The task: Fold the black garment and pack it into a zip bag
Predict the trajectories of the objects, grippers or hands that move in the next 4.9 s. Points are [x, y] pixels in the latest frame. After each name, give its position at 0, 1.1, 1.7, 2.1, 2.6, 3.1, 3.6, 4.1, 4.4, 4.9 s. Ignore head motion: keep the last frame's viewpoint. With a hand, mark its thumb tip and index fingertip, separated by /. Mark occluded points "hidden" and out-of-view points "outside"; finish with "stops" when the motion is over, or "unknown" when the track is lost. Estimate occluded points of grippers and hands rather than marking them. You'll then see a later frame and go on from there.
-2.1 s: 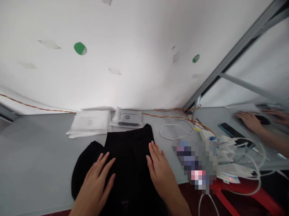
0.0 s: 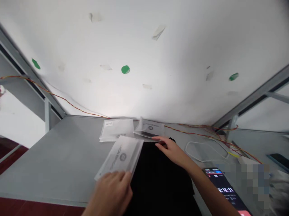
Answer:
frosted ROCKBROS zip bag: [120, 158] [133, 161] [133, 161] [133, 162] [133, 162] [134, 162] [133, 161] [133, 162] [134, 164] [136, 164]
folded black garment: [154, 171] [164, 175] [168, 174] [164, 179] [165, 179] [167, 176] [163, 174] [161, 179] [159, 174] [155, 170]
left hand: [125, 180]/[127, 185] [142, 180]/[144, 187] [141, 180]/[143, 182] [141, 178]/[142, 186] [143, 181]/[143, 185] [139, 180]/[142, 183] [140, 178]/[142, 179] [142, 180]/[144, 185] [143, 182]/[145, 189] [145, 183]/[149, 192]
right hand: [157, 145]/[151, 139] [173, 171]/[170, 163] [172, 161]/[167, 145] [161, 168]/[157, 159] [165, 174]/[163, 163] [169, 163]/[169, 146] [165, 165]/[161, 156] [160, 175]/[152, 166] [158, 164]/[153, 157] [151, 173]/[152, 157]

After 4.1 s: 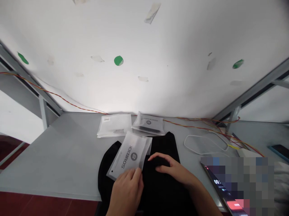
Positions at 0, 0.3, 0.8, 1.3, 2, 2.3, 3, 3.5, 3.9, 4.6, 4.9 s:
frosted ROCKBROS zip bag: [130, 157] [130, 159] [132, 159] [135, 161] [140, 161] [134, 161] [133, 160] [131, 162] [130, 166] [146, 172] [148, 173]
folded black garment: [157, 173] [155, 168] [152, 164] [140, 164] [142, 164] [136, 163] [136, 162] [134, 164] [133, 168] [146, 174] [148, 175]
left hand: [138, 174]/[140, 179] [139, 175]/[141, 182] [141, 177]/[145, 185] [144, 180]/[148, 187] [144, 186]/[144, 192] [136, 193]/[141, 193] [136, 191]/[142, 191] [130, 191]/[136, 193] [126, 197]/[134, 201] [113, 182]/[121, 182] [123, 172]/[123, 161]
right hand: [156, 169]/[149, 161] [154, 158]/[149, 152] [146, 167]/[148, 151] [138, 160]/[139, 148] [151, 165]/[152, 151] [153, 166]/[154, 157] [143, 184]/[144, 198] [141, 197]/[139, 198] [146, 187]/[140, 188] [178, 191]/[177, 189] [170, 177]/[170, 161]

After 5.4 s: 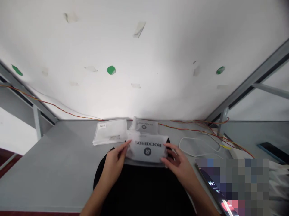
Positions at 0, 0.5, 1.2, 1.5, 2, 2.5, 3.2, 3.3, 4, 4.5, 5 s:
frosted ROCKBROS zip bag: [147, 149] [146, 125] stops
folded black garment: [147, 151] [146, 127] [145, 129] [146, 128] hidden hidden hidden hidden hidden hidden hidden
black garment: [144, 187] [144, 187] [144, 187] [144, 187] [144, 171] [147, 178] [144, 185] [143, 186] [143, 183] [142, 178] [135, 178]
left hand: [127, 146]/[130, 139] [137, 127]/[139, 120] [135, 133]/[136, 124] [130, 146]/[130, 143] [130, 140]/[130, 139] [125, 162]/[134, 161] [105, 209]/[117, 197] [104, 203]/[116, 194] [109, 173]/[112, 172] [113, 161]/[112, 162] [108, 159]/[106, 162]
right hand: [162, 155]/[162, 144] [151, 126]/[149, 120] [151, 135]/[151, 125] [165, 148]/[165, 140] [165, 141]/[163, 139] [177, 164]/[169, 161] [184, 212]/[171, 194] [184, 207]/[172, 195] [181, 183]/[179, 187] [171, 163]/[172, 166] [169, 162]/[172, 158]

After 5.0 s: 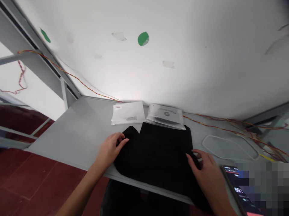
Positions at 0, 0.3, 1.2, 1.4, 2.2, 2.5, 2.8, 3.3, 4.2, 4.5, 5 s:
black garment: [154, 162] [149, 163] [152, 161] [152, 161] [170, 168] [144, 159] [148, 160] [171, 164] [170, 163] [171, 162] [160, 158]
left hand: [125, 139]/[123, 140] [118, 148]/[114, 145] [128, 147]/[124, 145] [132, 147]/[122, 134] [162, 167]/[168, 159] [133, 150]/[137, 146] [141, 154]/[143, 148] [166, 159]/[159, 144] [168, 160]/[171, 153] [166, 161]/[171, 156] [117, 132]/[119, 127]
right hand: [190, 155]/[192, 152] [175, 168]/[172, 160] [170, 163]/[167, 157] [170, 163]/[167, 157] [179, 160]/[173, 154] [156, 158]/[151, 150] [156, 154]/[156, 143] [195, 159]/[188, 150] [177, 164]/[176, 149] [176, 166]/[176, 151] [142, 128]/[139, 117]

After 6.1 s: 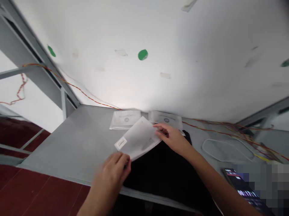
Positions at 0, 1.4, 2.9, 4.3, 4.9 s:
frosted zip bag with white label: [138, 139] [146, 149] [147, 150] [152, 150] [153, 150]
black garment: [165, 168] [179, 171] [171, 175] [160, 153] [155, 154]
left hand: [129, 160]/[130, 164] [150, 164]/[148, 169] [151, 169]/[153, 176] [154, 173]/[154, 179] [152, 174]/[154, 180]
right hand: [158, 130]/[154, 126] [183, 163]/[181, 149] [168, 179]/[160, 164] [163, 154]/[161, 140] [162, 151]/[160, 137]

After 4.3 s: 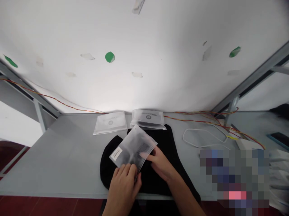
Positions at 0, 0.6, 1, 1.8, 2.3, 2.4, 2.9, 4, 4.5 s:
frosted zip bag with white label: [134, 150] [134, 151] [140, 155] [140, 158] [141, 157] [142, 158] [146, 164] stops
black garment: [141, 152] [137, 154] [143, 158] [143, 160] [144, 159] [145, 159] [148, 167] stops
left hand: [135, 173]/[136, 179] [134, 174]/[136, 180] [139, 179]/[141, 186] [134, 186]/[140, 182] [138, 183]/[143, 183] [137, 184]/[143, 183] [119, 184]/[126, 181] [141, 170]/[142, 154] [141, 171]/[143, 154]
right hand: [140, 153]/[141, 139] [140, 150]/[140, 136] [152, 156]/[149, 149] [161, 155]/[157, 156] [146, 185]/[142, 185] [147, 183]/[142, 184] [180, 170]/[174, 170] [150, 170]/[148, 151] [151, 170]/[149, 152]

